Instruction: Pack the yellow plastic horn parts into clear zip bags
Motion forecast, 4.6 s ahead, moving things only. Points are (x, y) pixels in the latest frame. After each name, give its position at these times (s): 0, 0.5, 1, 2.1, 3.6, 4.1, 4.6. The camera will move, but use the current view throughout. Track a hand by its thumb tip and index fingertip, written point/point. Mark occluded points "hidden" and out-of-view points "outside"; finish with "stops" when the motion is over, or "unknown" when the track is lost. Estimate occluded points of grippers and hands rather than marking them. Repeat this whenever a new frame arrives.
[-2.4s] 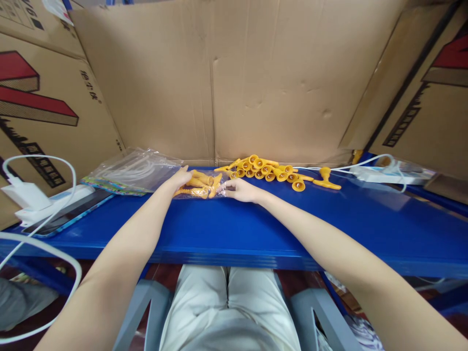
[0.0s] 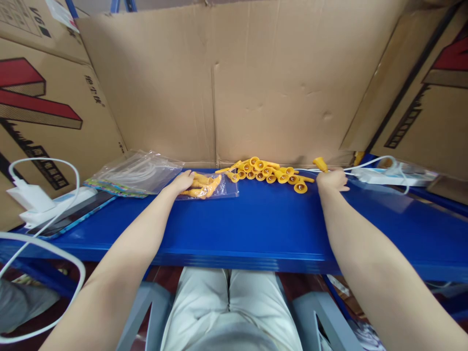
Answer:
yellow plastic horn: (324, 169) (278, 143) (230, 181) (217, 184) hidden hidden hidden
right hand: (323, 177)/(325, 171) (288, 152)/(281, 144) (245, 182)/(232, 181) (226, 191)/(216, 185) (226, 188)/(225, 183) (228, 173)/(227, 182) (237, 181)/(237, 185)

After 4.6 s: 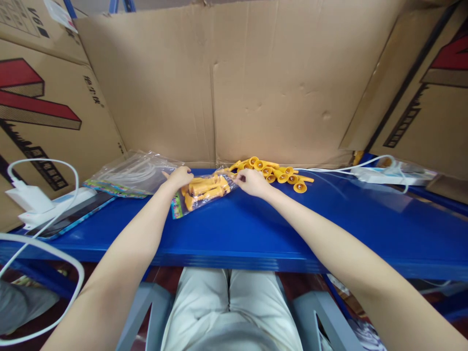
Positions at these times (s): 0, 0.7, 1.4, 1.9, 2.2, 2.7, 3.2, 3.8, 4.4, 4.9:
clear zip bag of yellow horns: (203, 191) (218, 204) (215, 206) (228, 203) (229, 202) (228, 202) (225, 205) (239, 170) (330, 154) (336, 172)
left hand: (195, 177)/(196, 173) (214, 179)/(208, 186) (208, 177)/(204, 178) (213, 180)/(208, 176) (208, 183)/(211, 182) (206, 178)/(209, 182) (210, 172)/(214, 178) (199, 165)/(205, 167) (201, 169)/(206, 171) (201, 170)/(206, 172)
right hand: (236, 181)/(237, 185) (243, 182)/(243, 183) (239, 179)/(239, 180) (245, 179)/(244, 175) (249, 183)/(248, 180) (240, 178)/(250, 183) (244, 181)/(240, 184) (260, 155)/(258, 156) (344, 162)/(351, 161) (326, 175)/(346, 175)

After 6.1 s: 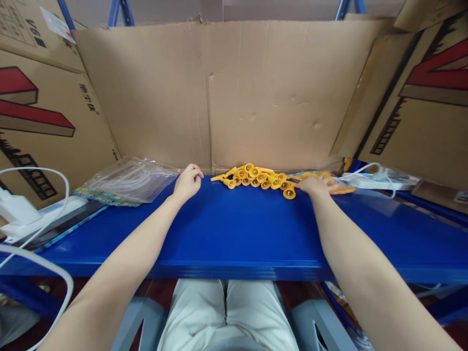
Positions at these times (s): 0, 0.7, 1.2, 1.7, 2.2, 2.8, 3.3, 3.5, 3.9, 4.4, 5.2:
clear zip bag with colorful edge: hidden hidden hidden (140, 181) (144, 180) (175, 158) (200, 185) (198, 186) (195, 186) stops
yellow plastic horn: (290, 191) (290, 191) (290, 191) (290, 192) (290, 192) (289, 192) (289, 192) (289, 192) (289, 192) (298, 192) (234, 186)
left hand: (197, 177)/(203, 180) (198, 178)/(204, 181) (200, 179)/(205, 182) (175, 185)/(172, 178) (165, 190)/(163, 186) (181, 170)/(185, 160) (194, 192)/(205, 191) (199, 185)/(201, 181) (205, 191)/(199, 184) stops
right hand: (298, 180)/(303, 175) (314, 183)/(317, 178) (306, 178)/(307, 173) (293, 177)/(292, 178) (291, 183)/(289, 183) (291, 183)/(289, 183) (291, 183)/(288, 183) (291, 183)/(288, 183) (291, 184)/(290, 184) (291, 180)/(296, 180) (232, 184)/(230, 181)

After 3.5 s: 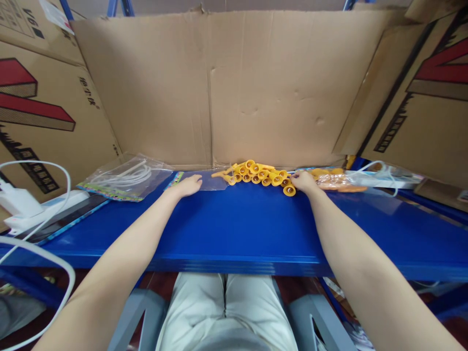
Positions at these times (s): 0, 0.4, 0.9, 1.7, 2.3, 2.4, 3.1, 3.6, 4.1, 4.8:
clear zip bag with colorful edge: (199, 181) (195, 182) (195, 181) (194, 182) (193, 183) (193, 183) (195, 182) (196, 186) (201, 185) (211, 184)
yellow plastic horn: (290, 188) (290, 188) (299, 188) (235, 181) (237, 192) (237, 192) (232, 182) (224, 186) (222, 185) (226, 181)
left hand: (200, 181)/(201, 176) (205, 187)/(199, 180) (203, 186)/(197, 180) (203, 187)/(198, 180) (196, 182)/(195, 185) (195, 181)/(193, 185) (190, 180)/(188, 185) (195, 183)/(193, 189) (178, 185)/(177, 180) (186, 182)/(190, 179)
right hand: (292, 180)/(289, 180) (292, 181)/(290, 181) (292, 176)/(297, 177) (232, 180)/(231, 177) (238, 190)/(241, 190) (240, 191)/(246, 191) (240, 186)/(243, 183) (232, 190)/(234, 187) (228, 187)/(232, 187) (235, 185)/(239, 186)

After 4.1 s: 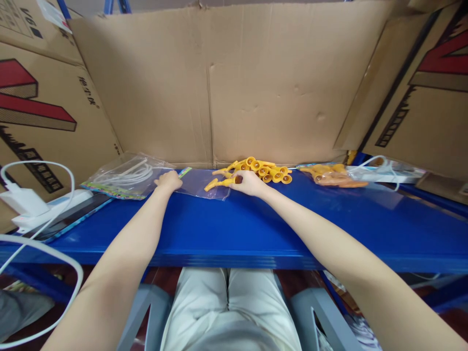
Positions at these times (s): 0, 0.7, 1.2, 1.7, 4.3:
clear zip bag with colorful edge: (203, 183) (213, 182) (219, 176) (235, 174) (204, 186)
yellow plastic horn: (223, 182) (227, 179) (223, 177) hidden (195, 188)
left hand: (179, 183)/(178, 178) (187, 180)/(191, 177) (191, 175)/(195, 168) (206, 177)/(210, 166) (195, 178)/(196, 178)

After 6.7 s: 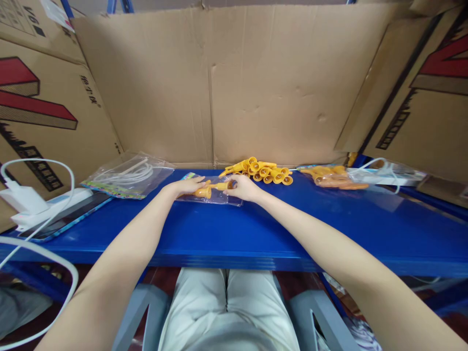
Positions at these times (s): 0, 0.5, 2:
left hand: (206, 182)/(206, 177) (209, 172)/(212, 176) (210, 171)/(212, 180)
right hand: (224, 192)/(224, 186) (222, 192)/(220, 186) (213, 198)/(212, 195)

